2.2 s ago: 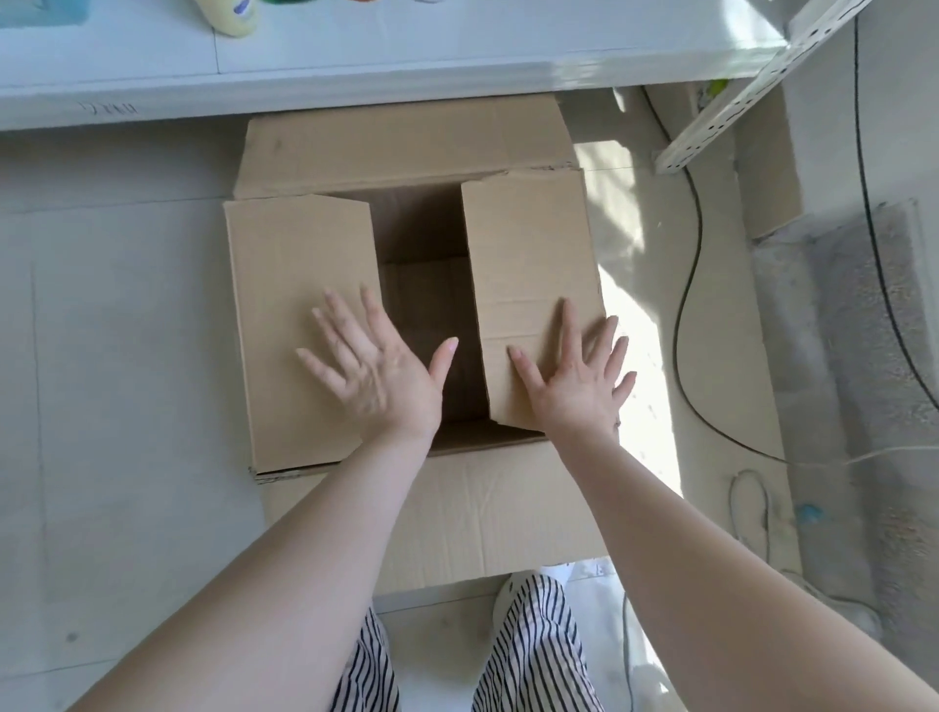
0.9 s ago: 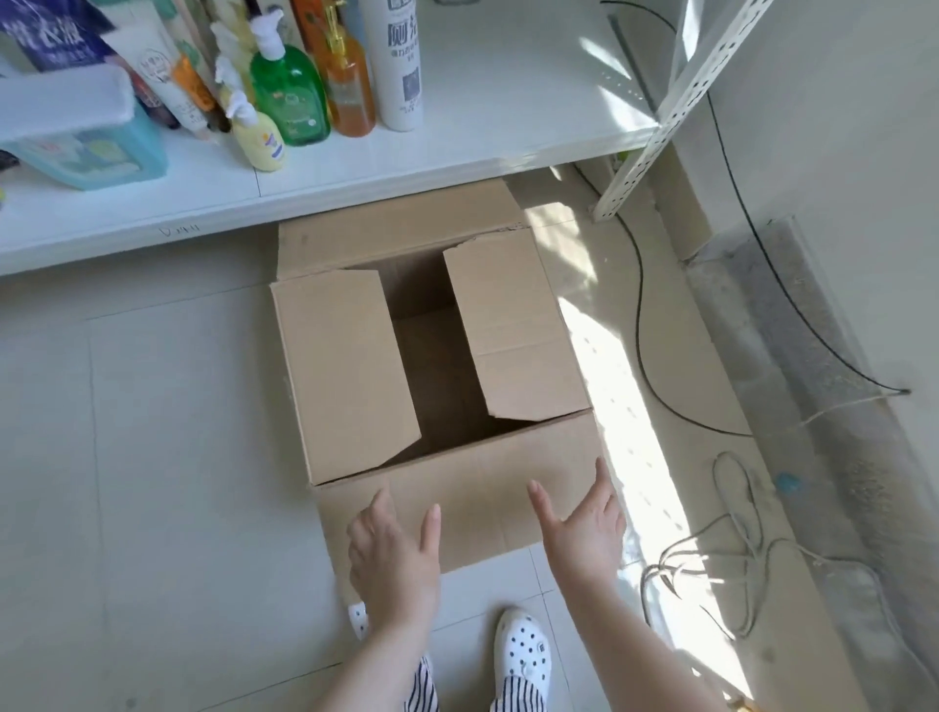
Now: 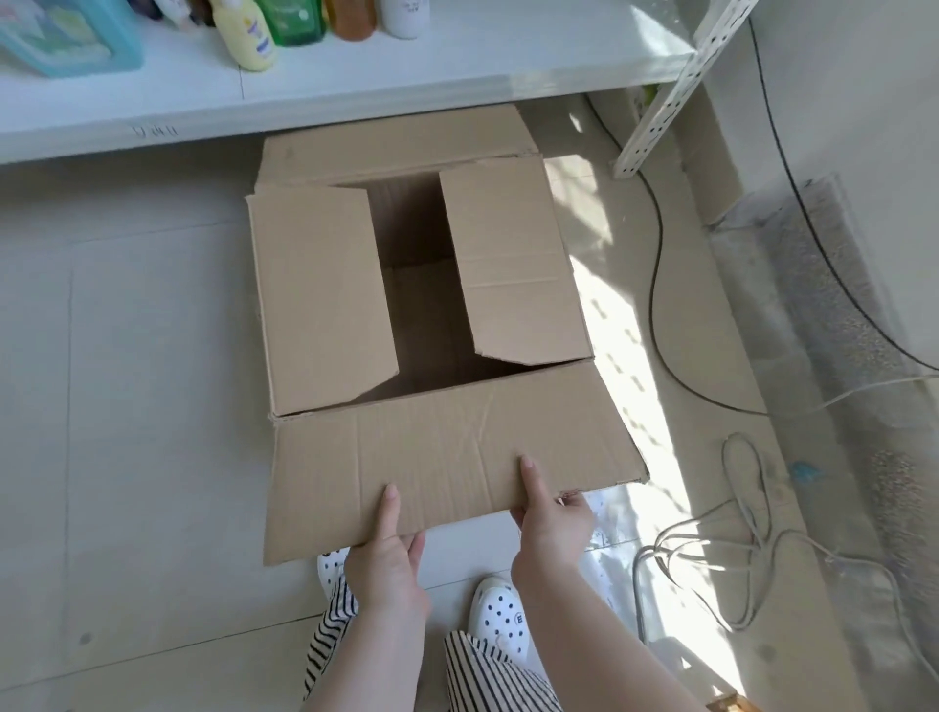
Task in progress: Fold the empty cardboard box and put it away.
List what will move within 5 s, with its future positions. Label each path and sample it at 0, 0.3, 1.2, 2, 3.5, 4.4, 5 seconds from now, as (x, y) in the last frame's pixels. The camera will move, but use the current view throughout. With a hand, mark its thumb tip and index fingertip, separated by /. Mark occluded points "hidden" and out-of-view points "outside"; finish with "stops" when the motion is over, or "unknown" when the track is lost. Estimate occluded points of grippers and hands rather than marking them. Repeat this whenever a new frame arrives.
brown cardboard box with orange print: (428, 316) (422, 289) (403, 253) (410, 257) (423, 321) (403, 289) (405, 313)
left hand: (394, 483)/(406, 510) (385, 443)/(379, 453) (368, 328)/(278, 294) (381, 313)/(292, 283) (267, 200)/(229, 221) (306, 73)/(267, 82) (321, 259)/(283, 253)
right hand: (519, 460)/(531, 490) (533, 408)/(542, 438) (451, 294)/(545, 267) (451, 298)/(523, 260) (495, 170)/(528, 178) (408, 67)/(462, 74) (463, 234)/(510, 222)

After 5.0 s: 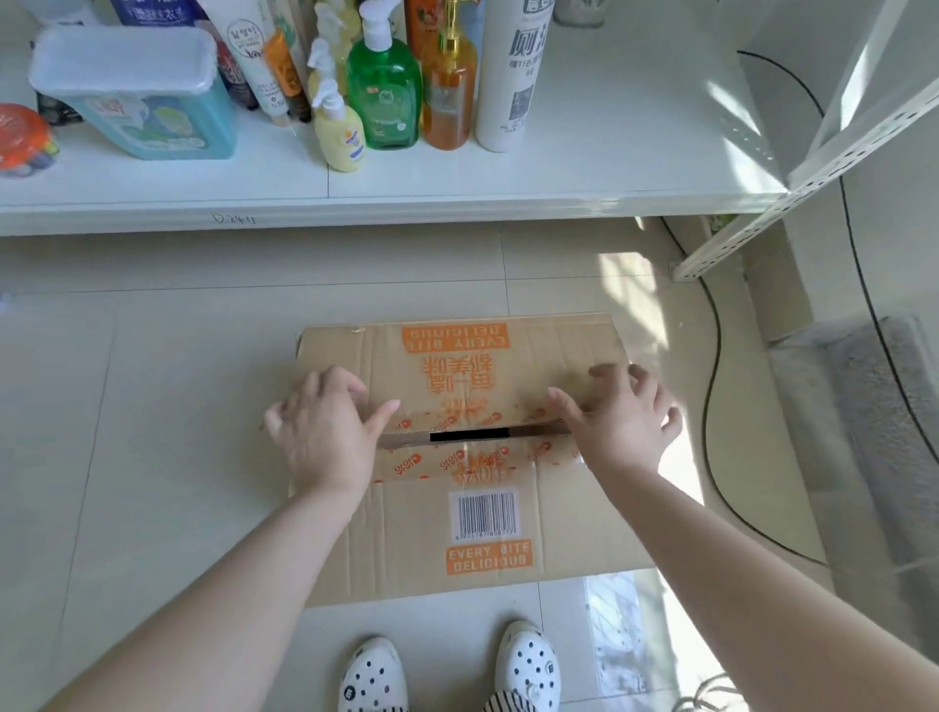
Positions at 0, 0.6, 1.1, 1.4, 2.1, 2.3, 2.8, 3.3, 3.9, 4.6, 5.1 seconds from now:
brown cardboard box with orange print: (472, 452) (465, 454) (367, 454) (229, 501) outside outside outside outside outside outside outside
left hand: (397, 399)/(358, 389) (368, 443)/(284, 427) (252, 490)/(173, 508) (102, 587)/(20, 634) outside outside outside outside outside outside outside
right hand: (550, 388)/(597, 372) (570, 417)/(633, 419) (457, 382)/(520, 361) (291, 400)/(359, 361) outside/(38, 478) outside outside outside outside outside outside

